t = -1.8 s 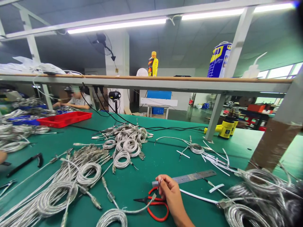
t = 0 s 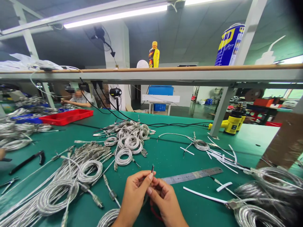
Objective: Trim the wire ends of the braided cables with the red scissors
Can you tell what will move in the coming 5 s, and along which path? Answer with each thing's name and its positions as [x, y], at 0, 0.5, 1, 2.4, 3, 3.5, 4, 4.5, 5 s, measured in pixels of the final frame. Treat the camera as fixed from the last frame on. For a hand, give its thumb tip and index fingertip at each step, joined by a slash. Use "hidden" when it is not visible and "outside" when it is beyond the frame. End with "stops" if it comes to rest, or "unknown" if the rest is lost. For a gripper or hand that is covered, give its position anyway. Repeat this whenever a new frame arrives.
red-handled scissors: [154, 209] [154, 209] hidden [161, 187] [162, 191] [163, 193] [163, 191] [171, 205] [177, 213]
left hand: [154, 174]/[156, 177] [152, 172]/[155, 173] [155, 175]/[156, 179] [152, 171]/[154, 177] [152, 173]/[154, 180] [153, 175]/[154, 182] [153, 173]/[155, 179] [152, 171]/[149, 177] [157, 183]/[157, 190]
right hand: [148, 188]/[148, 187] [146, 191]/[149, 192] [146, 193]/[148, 194] [152, 188]/[158, 187] [153, 189]/[161, 193] [152, 188]/[165, 195] [154, 182]/[165, 192] [174, 208]/[176, 202] [172, 187]/[170, 176]

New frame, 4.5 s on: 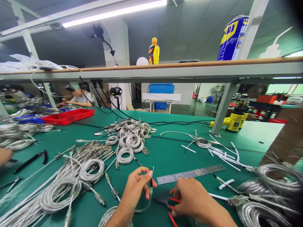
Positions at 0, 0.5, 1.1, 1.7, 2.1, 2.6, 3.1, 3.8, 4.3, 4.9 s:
red-handled scissors: [173, 203] [179, 211] stops
coiled silver braided cable: [114, 218] [115, 217] [118, 217] [121, 223] [120, 225] [120, 224] [119, 224] [117, 221] stops
left hand: [153, 169]/[151, 175] [158, 181]/[159, 188] [153, 178]/[154, 185] [157, 180]/[157, 189] [157, 181]/[158, 189] [153, 173]/[155, 180] [154, 174]/[157, 181] [153, 173]/[152, 178] [152, 171]/[152, 177] [151, 170]/[151, 176]
right hand: [176, 206]/[178, 200] [174, 185]/[171, 174] [166, 165]/[171, 180] [166, 161]/[169, 174] [165, 162]/[169, 176] [166, 162]/[170, 175] [155, 171]/[152, 177] [155, 165]/[153, 170] [154, 164]/[152, 169] [151, 169]/[149, 170]

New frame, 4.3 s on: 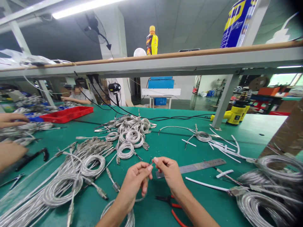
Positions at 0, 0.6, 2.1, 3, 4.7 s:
steel ruler: [192, 168] [192, 168] [192, 168] [191, 165] [200, 172]
coiled silver braided cable: [117, 215] [117, 215] [118, 213] [118, 213] [64, 183]
left hand: [152, 165]/[152, 171] [151, 164]/[151, 170] [156, 171]/[155, 176] [158, 178]/[156, 183] [63, 139]/[51, 141]
right hand: [154, 158]/[152, 163] [151, 163]/[149, 164] [164, 175]/[167, 170] [162, 158]/[169, 172] [164, 162]/[167, 169]

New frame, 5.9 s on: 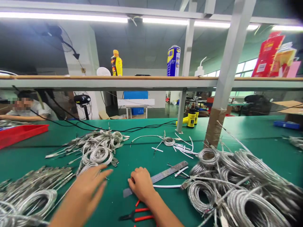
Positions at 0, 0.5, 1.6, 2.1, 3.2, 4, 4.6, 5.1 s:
coiled silver braided cable: [203, 194] [204, 193] outside [84, 208] stops
left hand: [92, 181]/[98, 169] [215, 170]/[216, 172] [118, 179]/[119, 189] [119, 194]/[122, 206] [115, 180]/[118, 182] [114, 179]/[117, 183] [115, 179]/[117, 186] [117, 181]/[117, 191]
right hand: [131, 179]/[133, 180] [131, 180]/[133, 179] [131, 178]/[132, 182] [122, 175]/[120, 183] [106, 195]/[107, 200] [107, 199]/[107, 197] [116, 179]/[117, 180] [118, 177]/[120, 182]

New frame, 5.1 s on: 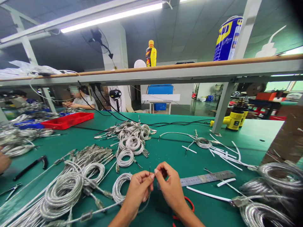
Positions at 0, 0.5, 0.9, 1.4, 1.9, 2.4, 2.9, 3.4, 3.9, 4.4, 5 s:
red-handled scissors: [181, 211] [181, 211] [181, 211] [181, 211] [174, 214] [170, 178] [164, 188] [164, 189] [163, 189] [173, 217] [176, 220]
left hand: [154, 173]/[154, 182] [151, 170]/[151, 171] [152, 170]/[154, 170] [152, 169]/[153, 172] [149, 168]/[150, 173] [151, 168]/[153, 173] [150, 169]/[152, 173] [151, 170]/[152, 175] [150, 170]/[152, 174] [150, 168]/[151, 173] [156, 175]/[154, 183]
right hand: [155, 169]/[157, 174] [145, 184]/[147, 188] [146, 191]/[147, 191] [150, 189]/[151, 187] [190, 217]/[176, 206] [161, 174]/[166, 178] [154, 181]/[165, 188] [155, 182]/[167, 191] [155, 180]/[166, 192] [175, 215]/[175, 211] [156, 174]/[157, 179]

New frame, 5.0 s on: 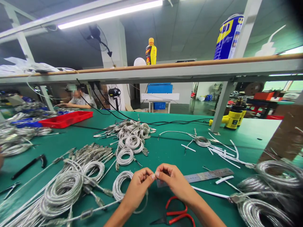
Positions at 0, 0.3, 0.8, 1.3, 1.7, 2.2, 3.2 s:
steel ruler: [197, 177] [197, 177] [200, 181] [188, 179] [181, 181] [181, 181] [198, 173]
coiled silver braided cable: [124, 186] [125, 185] [127, 184] [128, 184] [128, 184] [128, 184] [129, 182]
left hand: [156, 173]/[155, 181] [157, 175]/[156, 182] [160, 181]/[158, 188] [156, 173]/[157, 180] [156, 173]/[155, 180] [156, 172]/[155, 180] [163, 190]/[163, 197]
right hand: [156, 172]/[157, 177] [162, 171]/[164, 173] [174, 186]/[176, 180] [166, 174]/[169, 184] [159, 175]/[156, 174] [159, 175]/[158, 177] [170, 167]/[179, 180]

